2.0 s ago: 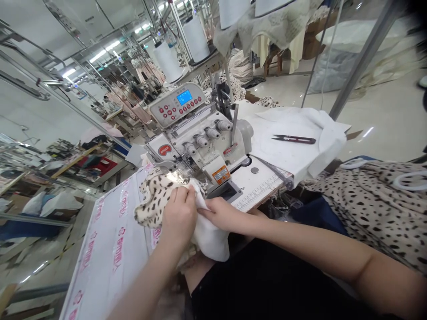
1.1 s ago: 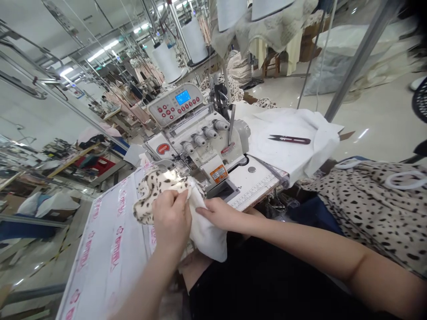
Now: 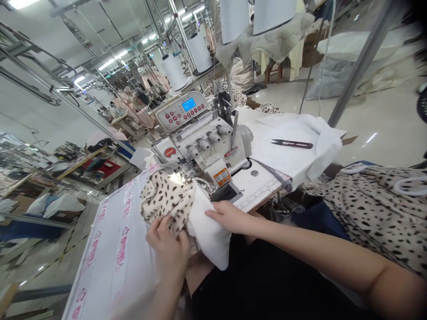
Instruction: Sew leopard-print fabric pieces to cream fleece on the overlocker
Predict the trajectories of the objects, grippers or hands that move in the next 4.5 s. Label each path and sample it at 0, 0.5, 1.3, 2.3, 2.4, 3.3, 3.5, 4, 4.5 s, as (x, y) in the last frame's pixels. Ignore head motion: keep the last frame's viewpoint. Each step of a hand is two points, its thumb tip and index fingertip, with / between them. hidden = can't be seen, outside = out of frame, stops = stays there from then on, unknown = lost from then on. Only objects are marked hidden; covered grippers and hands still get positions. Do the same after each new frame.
leopard-print piece with cream fleece lining: (183, 210) (180, 220) (197, 223) (189, 217) (188, 218) (180, 254) (181, 259) (179, 260) (182, 263)
left hand: (177, 228)/(170, 214) (215, 262)/(219, 265) (190, 206)/(191, 194) (199, 252)/(197, 236) (210, 267)/(205, 247) outside outside outside unknown
right hand: (207, 212)/(214, 220) (209, 231)/(210, 239) (216, 229)/(217, 236) (226, 287)/(226, 286) (228, 289)/(227, 288) outside outside outside outside

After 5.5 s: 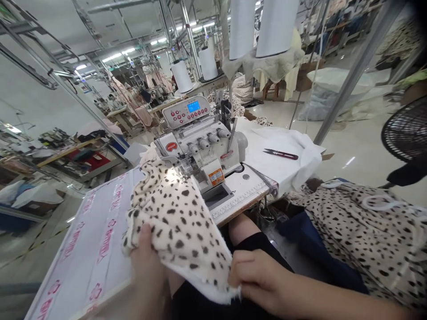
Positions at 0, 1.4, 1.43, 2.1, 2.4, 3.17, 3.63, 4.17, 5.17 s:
leopard-print piece with cream fleece lining: (175, 218) (158, 179) (158, 178) (152, 185) (147, 179) (137, 199) (145, 255) (157, 264) (114, 314)
left hand: (147, 227)/(147, 219) (152, 166)/(152, 179) (152, 167)/(153, 182) (182, 194)/(186, 191) (174, 180)/(179, 180) (163, 198)/(167, 198) (184, 308)/(191, 291) (158, 217)/(151, 212) unknown
right hand: (241, 288)/(237, 300) (194, 190)/(191, 191) (194, 190)/(190, 190) (196, 191)/(192, 193) (199, 193)/(193, 189) (213, 201)/(210, 200) (212, 202)/(211, 203) (213, 201)/(211, 203) (146, 282)/(148, 278)

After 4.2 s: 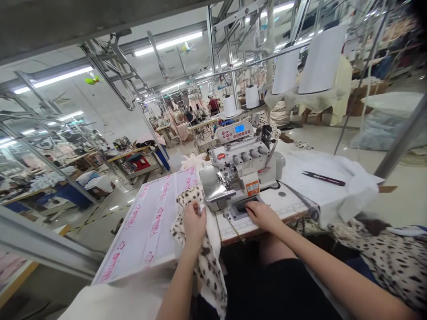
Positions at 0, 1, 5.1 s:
leopard-print piece with cream fleece lining: (200, 244) (172, 267) (204, 270)
right hand: (248, 208)/(246, 210) (196, 251)/(194, 251) (230, 243)/(220, 227)

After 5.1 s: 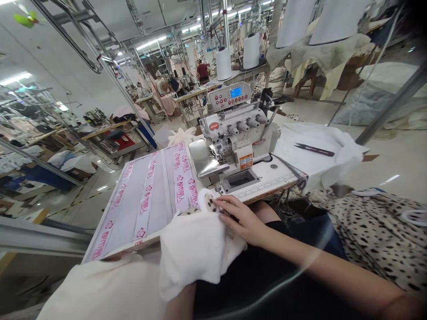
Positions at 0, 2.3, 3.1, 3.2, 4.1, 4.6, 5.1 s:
leopard-print piece with cream fleece lining: (197, 244) (306, 238) (255, 237) (255, 255) (222, 216) (227, 197) (224, 198)
right hand: (223, 217)/(213, 202) (305, 199)/(287, 193) (286, 229)/(267, 210) (282, 249)/(259, 217) (234, 178)/(232, 159) (231, 175)/(227, 159) (236, 183)/(230, 171)

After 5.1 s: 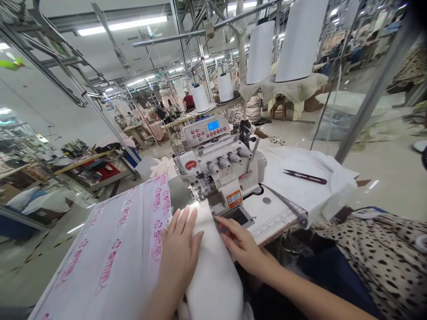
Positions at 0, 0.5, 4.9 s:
right hand: (225, 237)/(216, 219) (229, 314)/(215, 277) unknown

